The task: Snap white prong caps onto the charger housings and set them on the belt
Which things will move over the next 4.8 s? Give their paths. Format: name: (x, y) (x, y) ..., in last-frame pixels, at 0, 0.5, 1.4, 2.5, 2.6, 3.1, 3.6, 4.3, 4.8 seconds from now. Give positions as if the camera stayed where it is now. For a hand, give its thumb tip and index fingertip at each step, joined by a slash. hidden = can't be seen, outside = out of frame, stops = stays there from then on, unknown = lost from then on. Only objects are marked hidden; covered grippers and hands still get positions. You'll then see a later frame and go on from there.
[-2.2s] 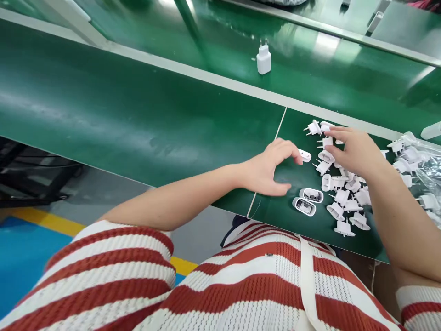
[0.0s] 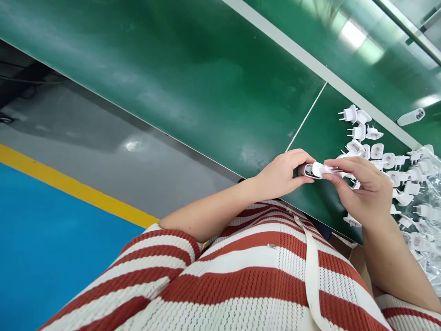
white charger housing: (310, 170) (302, 170) (318, 165) (329, 4) stops
white charger housing: hidden hidden hidden (367, 167) (369, 166) (329, 179) (329, 184) stops
white charger housing: (411, 117) (411, 117) (411, 117) (364, 76) (360, 72) (340, 137) (331, 141) (329, 138) (321, 135)
white prong cap: (320, 170) (304, 170) (333, 163) outside stops
white prong cap: hidden hidden hidden hidden hidden hidden (366, 142) (371, 138) (333, 134)
left hand: (316, 181)/(317, 170) (314, 178)/(315, 171) (313, 171)/(320, 160) (355, 95)/(359, 74) (352, 84)/(359, 72) (322, 149)/(324, 135) (319, 154)/(326, 145) (320, 153)/(325, 146) (319, 150)/(321, 148)
right hand: (328, 173)/(322, 165) (327, 174)/(315, 170) (328, 174)/(346, 142) (359, 171)/(378, 153) (363, 171)/(376, 159) (324, 183)/(325, 179) (351, 142)/(357, 138) (362, 137)/(371, 132) (334, 136)/(333, 128)

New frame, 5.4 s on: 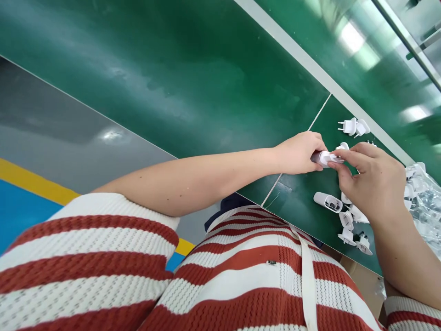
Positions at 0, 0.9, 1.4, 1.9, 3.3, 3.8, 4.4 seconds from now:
white charger housing: (319, 158) (372, 173) (360, 107) (335, 33) (307, 4) hidden hidden
white prong cap: (327, 158) (349, 165) (347, 95) (330, 17) hidden hidden hidden
white prong cap: hidden hidden (344, 178) (385, 190) (341, 203) (337, 201) (337, 198)
left hand: (320, 168)/(325, 164) (346, 175)/(346, 166) (350, 99)/(346, 102) (326, 63)/(325, 16) (331, 205)/(332, 195) (331, 203)/(330, 194) (329, 201)/(330, 193)
right hand: (336, 158)/(333, 159) (344, 166)/(345, 161) (340, 183)/(345, 172) (378, 194)/(372, 179) (344, 203)/(338, 193) stops

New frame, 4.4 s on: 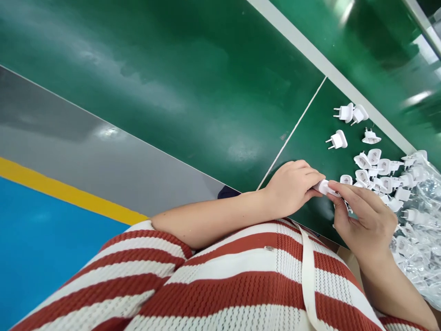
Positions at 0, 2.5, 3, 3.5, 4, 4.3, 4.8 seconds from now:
white charger housing: (319, 187) outside stops
white charger housing: hidden outside outside outside (312, 190) (317, 188) (317, 188)
white prong cap: (326, 188) outside stops
white prong cap: hidden (345, 163) (363, 167) (383, 171) (371, 187) (366, 199) (331, 193)
left hand: (322, 192)/(324, 184) outside unknown
right hand: (338, 194)/(328, 185) (337, 174)/(344, 169) unknown

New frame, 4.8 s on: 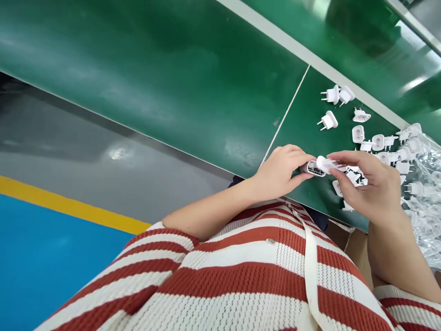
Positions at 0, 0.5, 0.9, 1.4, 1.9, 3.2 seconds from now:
white charger housing: (314, 168) (307, 167) (308, 167) (307, 167) (310, 167) (337, 186)
white prong cap: (325, 165) (318, 167) (318, 170) (317, 169) (318, 167) (330, 169)
left hand: (313, 175)/(317, 164) (312, 174)/(317, 165) (314, 172)/(318, 167) (312, 172)/(316, 169) (316, 172)/(316, 167) (343, 200)/(343, 165)
right hand: (334, 170)/(330, 157) (325, 168)/(314, 165) (324, 170)/(309, 165) (321, 171)/(317, 164) (320, 169)/(315, 161) (333, 200)/(363, 183)

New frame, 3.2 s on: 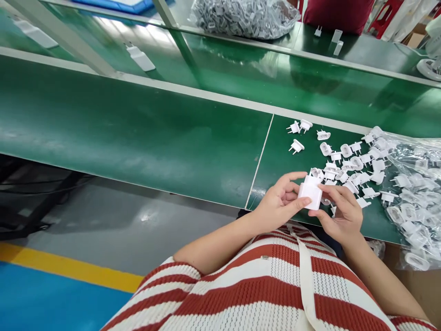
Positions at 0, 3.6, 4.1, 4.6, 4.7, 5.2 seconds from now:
white charger housing: (310, 195) (254, 55) stops
white charger housing: hidden outside outside outside outside (373, 118)
white prong cap: (314, 181) (253, 41) stops
right hand: (310, 208)/(320, 186) (408, 201)/(415, 197) (426, 193)/outside (345, 134)/(352, 129) (338, 141)/(344, 138) (337, 149)/(333, 144)

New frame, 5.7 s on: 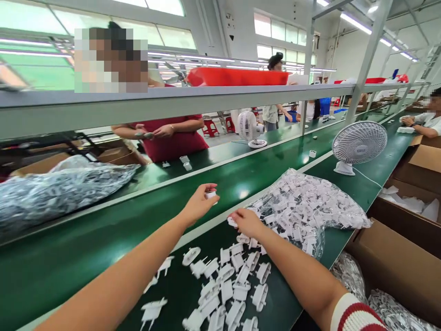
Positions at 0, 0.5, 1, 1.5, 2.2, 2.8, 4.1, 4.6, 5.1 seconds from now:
white charger housing: (211, 195) outside outside outside outside outside outside outside outside
white prong cap: hidden (183, 272) outside outside outside outside outside outside outside
left hand: (220, 198)/(216, 189) outside outside outside outside outside outside unknown

